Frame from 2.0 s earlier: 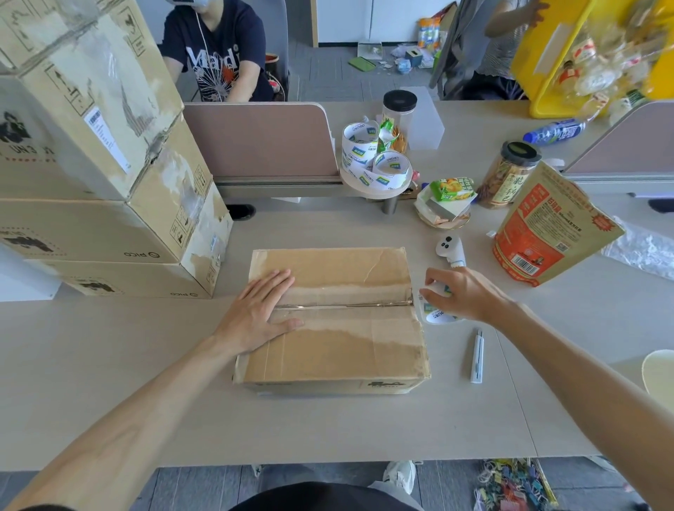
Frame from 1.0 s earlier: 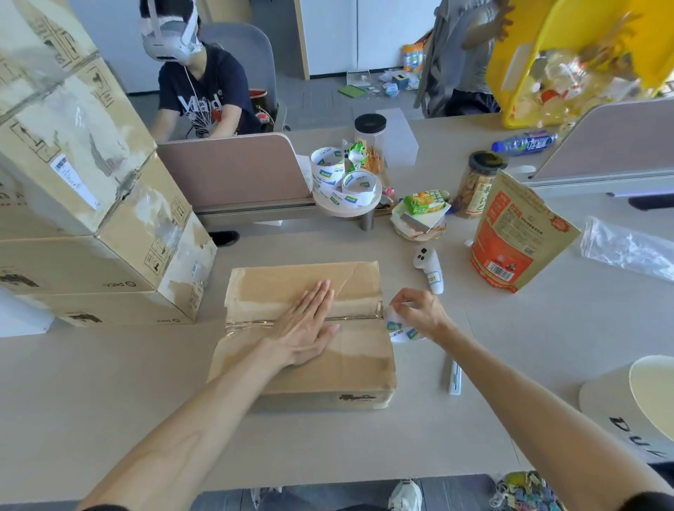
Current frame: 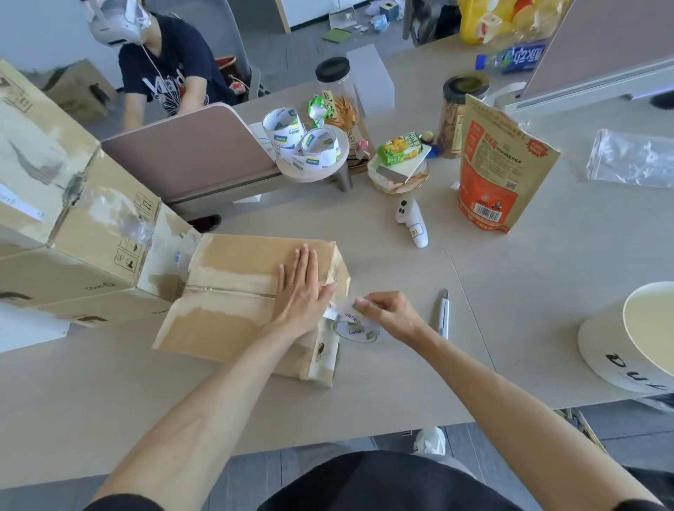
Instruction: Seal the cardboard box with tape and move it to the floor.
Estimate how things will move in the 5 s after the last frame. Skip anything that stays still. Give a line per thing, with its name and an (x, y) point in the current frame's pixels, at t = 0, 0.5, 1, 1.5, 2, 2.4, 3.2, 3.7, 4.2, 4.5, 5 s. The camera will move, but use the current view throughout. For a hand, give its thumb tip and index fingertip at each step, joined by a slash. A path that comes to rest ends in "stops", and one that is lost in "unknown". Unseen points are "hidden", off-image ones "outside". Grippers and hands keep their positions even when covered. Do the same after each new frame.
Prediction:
roll of clear packing tape: (358, 323) (362, 326) (385, 331) (378, 332) stops
silver utility knife: (443, 315) (443, 315) (443, 315) (443, 315) (446, 317) (397, 282) (338, 325) (338, 331) (356, 332) (407, 295) (420, 298)
left hand: (332, 282)/(308, 248) (332, 302)/(310, 249) (338, 299)/(312, 251) (327, 303)/(310, 252) (324, 311)/(310, 252) (340, 312)/(312, 252) (306, 279)/(309, 257) stops
right hand: (357, 301)/(375, 320) (361, 306)/(373, 322) (377, 305)/(389, 320) (358, 303)/(373, 320) (450, 314)/(461, 322) (396, 286)/(398, 285) (344, 327)/(341, 322) (340, 326)/(339, 326) (357, 329)/(356, 335) (409, 293)/(406, 296) (404, 295)/(405, 290)

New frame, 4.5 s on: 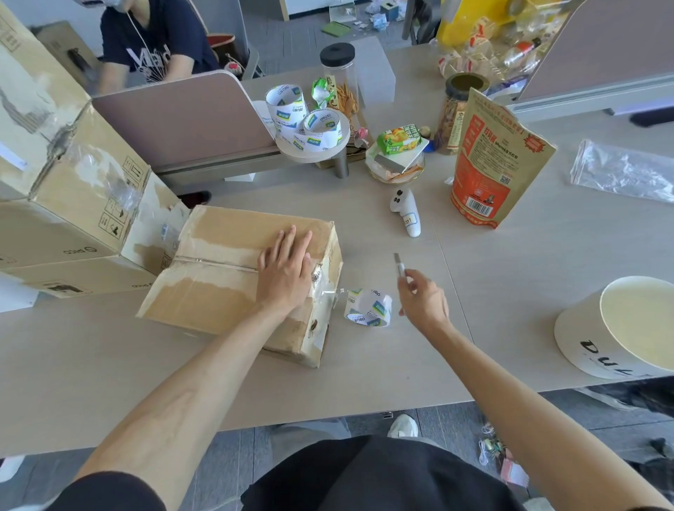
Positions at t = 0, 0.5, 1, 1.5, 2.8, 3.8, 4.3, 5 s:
roll of clear packing tape: (369, 308) (369, 308) (367, 311) (370, 312) (393, 311) (306, 246) (193, 189) (209, 113)
silver utility knife: (402, 276) (415, 283) (427, 289) stops
left hand: (304, 256)/(307, 235) (304, 256)/(306, 235) (304, 256)/(306, 236) (304, 255)/(307, 234) (319, 303)/(304, 229) (265, 204)/(261, 205) (161, 144)/(160, 150) (195, 65)/(191, 67)
right hand: (403, 276)/(399, 280) (398, 279)/(398, 275) (340, 295)/(344, 295) (341, 297)/(348, 295) (369, 285)/(375, 289) (288, 213)/(288, 219) (186, 165)/(186, 166) (207, 98)/(229, 79)

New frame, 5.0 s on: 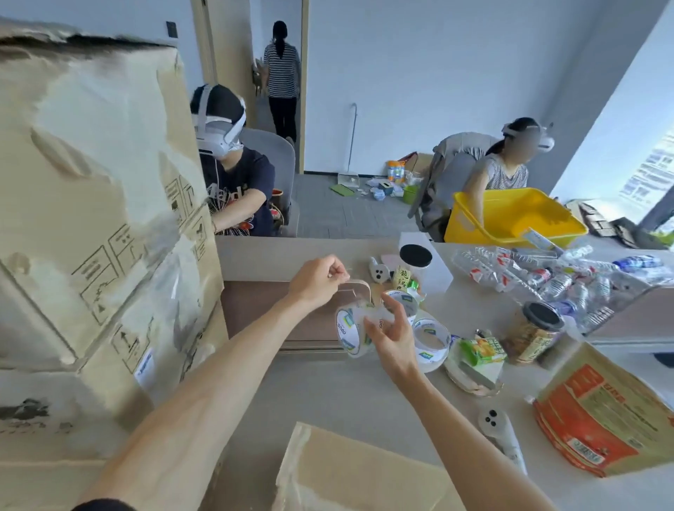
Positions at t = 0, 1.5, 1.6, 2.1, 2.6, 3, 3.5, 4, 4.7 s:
taped cardboard box: (363, 479) (363, 479) (363, 479) (363, 479) (363, 479) (363, 479) (363, 479) (374, 507) outside
left hand: (345, 276)/(342, 278) (362, 272)/(343, 270) (361, 273)/(341, 271) (337, 271)/(340, 276) (339, 362)/(343, 350) outside outside outside outside
right hand: (368, 321)/(380, 298) (353, 322)/(365, 313) (353, 322)/(365, 314) (353, 328)/(363, 321) (420, 372)/(415, 357) outside outside outside outside

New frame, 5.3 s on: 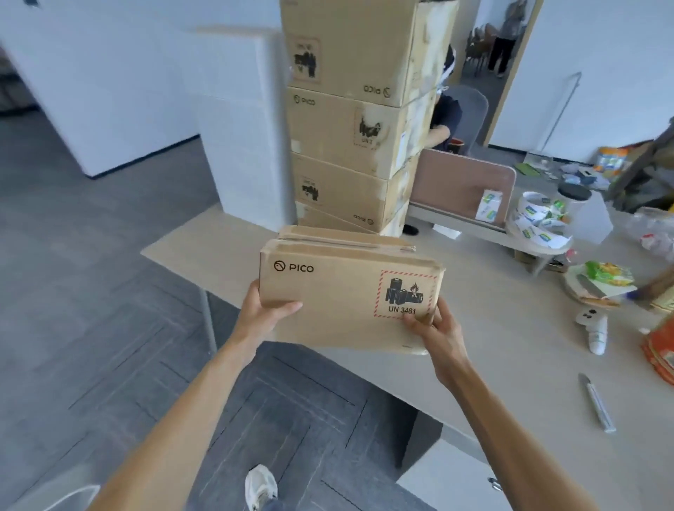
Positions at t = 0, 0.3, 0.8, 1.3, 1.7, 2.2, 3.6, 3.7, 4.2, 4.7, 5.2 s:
taped cardboard box: (351, 292) (231, 261) (56, 208) (10, 186) (4, 159) (90, 141) (171, 143) (172, 148) (206, 215) (233, 266) (232, 272)
left hand: (301, 303)/(278, 279) (154, 297)/(119, 283) outside outside outside (29, 125)/(21, 121) (158, 115)/(180, 113) (163, 120)/(186, 119) (207, 193)/(222, 192) (230, 248)/(244, 245) (229, 256)/(244, 253)
right hand: (403, 320)/(412, 296) (266, 278)/(275, 247) (75, 215)/(79, 187) (42, 180)/(49, 163) (27, 152)/(42, 143) (83, 133)/(98, 128) (128, 125)/(134, 131) (131, 130)/(135, 138) (181, 208)/(180, 215) (212, 264)/(214, 271) (210, 269)/(212, 278)

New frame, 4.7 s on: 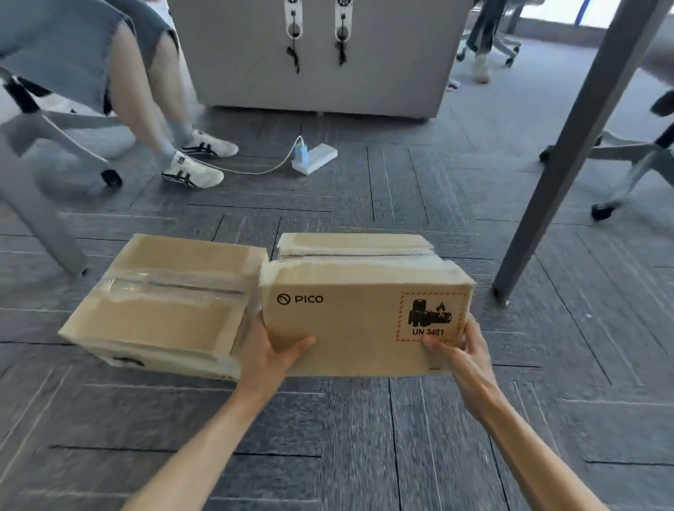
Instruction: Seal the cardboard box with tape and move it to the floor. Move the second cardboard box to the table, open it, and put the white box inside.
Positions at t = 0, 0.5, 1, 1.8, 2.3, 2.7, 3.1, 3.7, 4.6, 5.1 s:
taped cardboard box: (364, 308) (364, 340) (339, 339) (338, 339) (332, 339) (340, 310) stops
left hand: (319, 338)/(282, 299) (317, 387)/(285, 336) (279, 391)/(254, 349) (274, 391)/(261, 366) (245, 398)/(238, 373) (200, 449)/(201, 375) unknown
right hand: (425, 342)/(439, 307) (415, 392)/(434, 356) (389, 398)/(404, 368) (396, 409)/(405, 378) (396, 405)/(416, 367) (513, 435)/(519, 364) unknown

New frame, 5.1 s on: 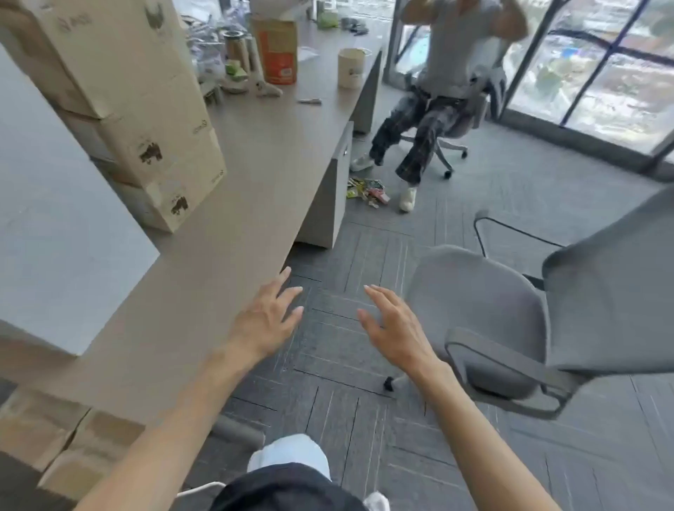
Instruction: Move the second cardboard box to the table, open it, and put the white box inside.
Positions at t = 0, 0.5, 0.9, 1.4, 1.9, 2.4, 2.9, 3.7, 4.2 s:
cardboard box with upside-down PICO print: hidden outside outside outside outside outside outside (282, 100) (290, 109)
left hand: (300, 305)/(299, 287) (244, 196)/(232, 189) (203, 140)/(178, 129) (108, 28)/outside outside outside outside (295, 117)/(283, 114) (301, 129)/(279, 126)
right hand: (361, 309)/(366, 282) (274, 177)/(269, 165) (229, 123)/(216, 109) (175, 17)/outside outside outside outside (318, 95)/(318, 83) (320, 78)/(318, 86)

